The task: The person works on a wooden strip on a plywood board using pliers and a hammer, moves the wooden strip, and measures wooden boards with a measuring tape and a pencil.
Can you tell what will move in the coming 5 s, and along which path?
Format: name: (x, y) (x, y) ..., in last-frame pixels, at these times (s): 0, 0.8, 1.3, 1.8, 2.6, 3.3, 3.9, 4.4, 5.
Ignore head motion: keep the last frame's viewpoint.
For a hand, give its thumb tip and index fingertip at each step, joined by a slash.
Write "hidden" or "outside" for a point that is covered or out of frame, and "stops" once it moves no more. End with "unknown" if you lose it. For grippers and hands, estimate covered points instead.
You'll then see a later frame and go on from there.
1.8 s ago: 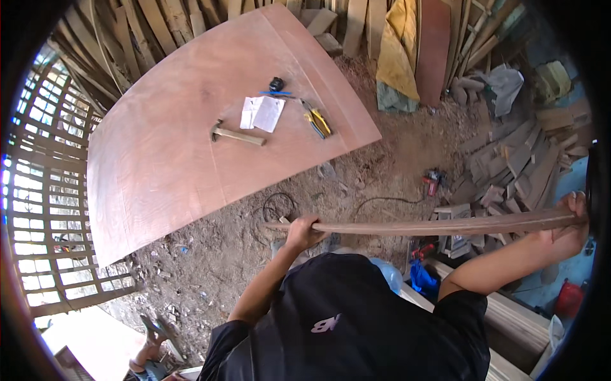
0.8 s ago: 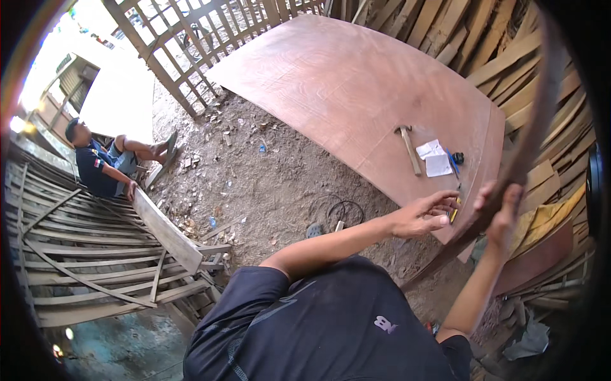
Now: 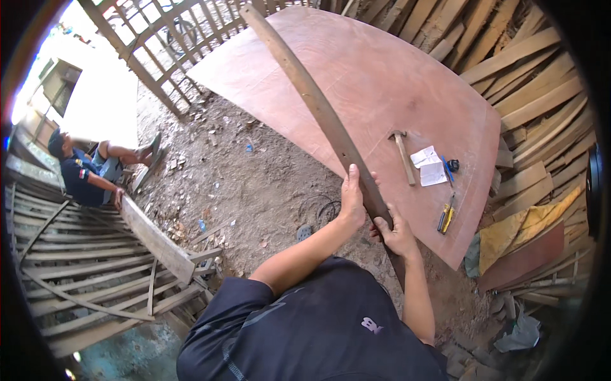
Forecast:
long wooden strip: (355, 167) (461, 257) (396, 200) (385, 148) (409, 114) (388, 96) (408, 108) stops
left hand: (354, 166)/(367, 171) (385, 249)/(381, 251) (346, 197)/(363, 196) (329, 92)/(324, 89) (340, 139)/(331, 142) (292, 252)/(289, 262) (313, 192)/(305, 194) (306, 151)/(312, 163) (354, 179)/(352, 179)
right hand: (379, 216)/(379, 206) (546, 253)/(554, 244) (545, 263)/(541, 235) (469, 206)/(464, 197) (439, 117)/(435, 119) (426, 112)/(422, 114) (422, 195)/(419, 196) (427, 260)/(415, 261) (443, 200)/(447, 201)

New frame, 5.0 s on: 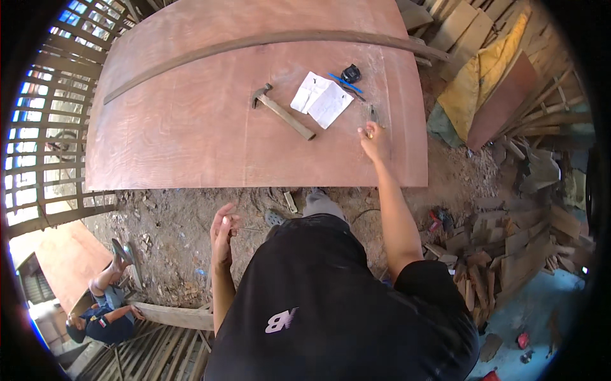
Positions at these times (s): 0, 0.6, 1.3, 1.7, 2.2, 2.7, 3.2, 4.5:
claw hammer with wooden handle: (283, 113) (283, 113) (283, 113) (283, 113) (283, 113) (272, 108) (283, 81) (293, 80)
black tape measure: (351, 74) (351, 74) (345, 72) (341, 46) stops
blue pencil: (346, 83) (341, 79) (312, 41) (312, 41) (312, 41) (312, 41) (312, 41) (268, 124)
folded white paper: (321, 99) (321, 99) (321, 99) (310, 98) (320, 27) (322, 33) stops
left hand: (227, 217)/(233, 206) (271, 217)/(261, 210) (282, 222)/(271, 215) (281, 226)/(269, 220) (280, 225)/(270, 221) (279, 226)/(270, 222) (281, 232)/(271, 227) (269, 135)/(275, 130)
right hand: (359, 128)/(367, 123) (353, 89)/(356, 88) (342, 75)/(341, 59) (321, 88)/(315, 81) (336, 27)/(336, 26) (282, 125)/(288, 106) (301, 69)/(296, 63) (282, 139)/(274, 124)

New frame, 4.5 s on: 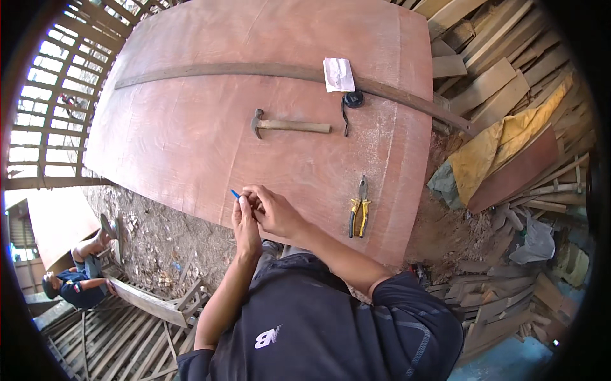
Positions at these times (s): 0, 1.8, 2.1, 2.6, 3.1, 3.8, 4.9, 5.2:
black tape measure: (353, 99) (222, 248) (230, 253) (257, 272) outside outside outside outside
blue pencil: (238, 196) (227, 284) (233, 290) (273, 304) outside outside outside outside
left hand: (241, 199)/(251, 192) (216, 247)/(228, 258) (223, 255)/(234, 265) (255, 293)/(270, 295) outside unknown
right hand: (253, 207)/(248, 189) outside outside outside outside outside unknown

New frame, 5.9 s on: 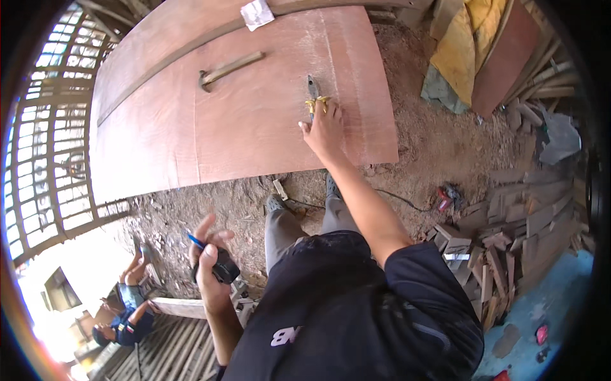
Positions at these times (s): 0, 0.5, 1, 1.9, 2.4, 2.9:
yellow and black pliers: (315, 97) (336, 251) (363, 210) (414, 115) (391, 110) (358, 88)
black tape measure: (222, 267) (221, 240) (211, 225) (256, 265) (310, 257) (338, 258)
blue pencil: (199, 243) (212, 226) (223, 237) (244, 258) (298, 254) (324, 256)
left hand: (209, 250)/(207, 219) (227, 231)/(228, 229) (218, 224)/(220, 225) (249, 254)/(254, 260) (306, 245)/(305, 249) (326, 249)/(332, 250)
right hand: (308, 122)/(323, 101) (327, 260)/(338, 250) (309, 290)/(310, 290) (411, 131)/(414, 127) (400, 127)/(402, 118) (377, 96)/(366, 86)

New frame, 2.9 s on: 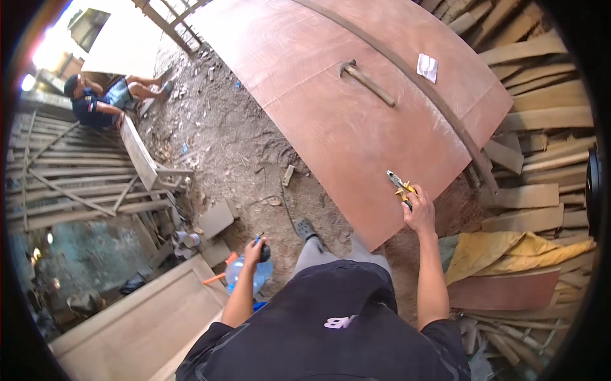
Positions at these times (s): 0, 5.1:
yellow and black pliers: (403, 189) (438, 157)

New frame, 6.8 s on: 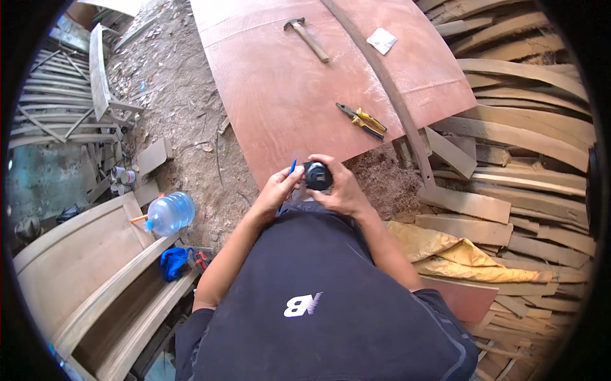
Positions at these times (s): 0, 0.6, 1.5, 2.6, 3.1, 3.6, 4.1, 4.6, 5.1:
yellow and black pliers: (362, 121) (357, 117) (378, 104) (383, 108) stops
black tape measure: (317, 176) (265, 179) (278, 185) (258, 180) (261, 178) (261, 174) stops
blue pencil: (292, 169) (256, 194) (288, 211) (280, 206) (281, 205) (279, 200) stops
left hand: (300, 170)/(306, 173) (255, 175)/(260, 179) (265, 186)/(272, 187) (242, 181)/(259, 182) (246, 178)/(261, 180) (245, 173)/(261, 174) stops
right hand: (312, 190)/(315, 156) (351, 139)/(360, 119) (377, 120)/(383, 103) (400, 210)/(385, 215) (396, 213)/(381, 217) (393, 214)/(379, 218) (392, 214)/(377, 217) stops

